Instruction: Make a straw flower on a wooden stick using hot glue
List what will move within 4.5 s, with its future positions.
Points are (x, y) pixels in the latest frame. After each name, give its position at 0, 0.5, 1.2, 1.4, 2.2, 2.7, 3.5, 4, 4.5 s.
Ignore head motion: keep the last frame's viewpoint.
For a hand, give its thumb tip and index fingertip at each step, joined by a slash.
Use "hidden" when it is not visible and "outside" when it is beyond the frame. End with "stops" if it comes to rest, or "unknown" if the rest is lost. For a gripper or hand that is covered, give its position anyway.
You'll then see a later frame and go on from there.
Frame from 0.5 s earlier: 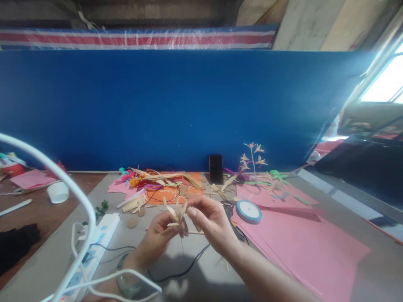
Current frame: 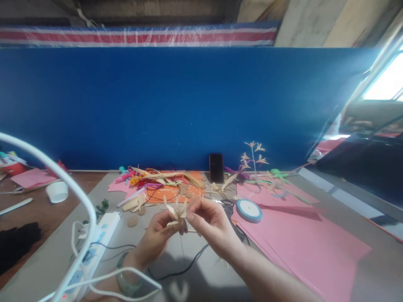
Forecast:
pale straw flower: (177, 215) (174, 211) (174, 213) (174, 211) (179, 210) (175, 208) (184, 222) (185, 242) (189, 244)
left hand: (180, 223)/(180, 227) (176, 218)/(176, 222) (177, 221)/(177, 219) (176, 217)/(173, 219) (176, 215)/(173, 219) (175, 213)/(168, 220) (180, 232)/(176, 234) (184, 251)/(180, 248) (184, 253)/(181, 251)
right hand: (185, 213)/(192, 220) (188, 209)/(195, 214) (187, 204)/(192, 210) (187, 204)/(195, 212) (188, 207)/(196, 206) (188, 208)/(193, 218) (190, 208)/(192, 210) (186, 218)/(192, 224) (192, 226)/(193, 227)

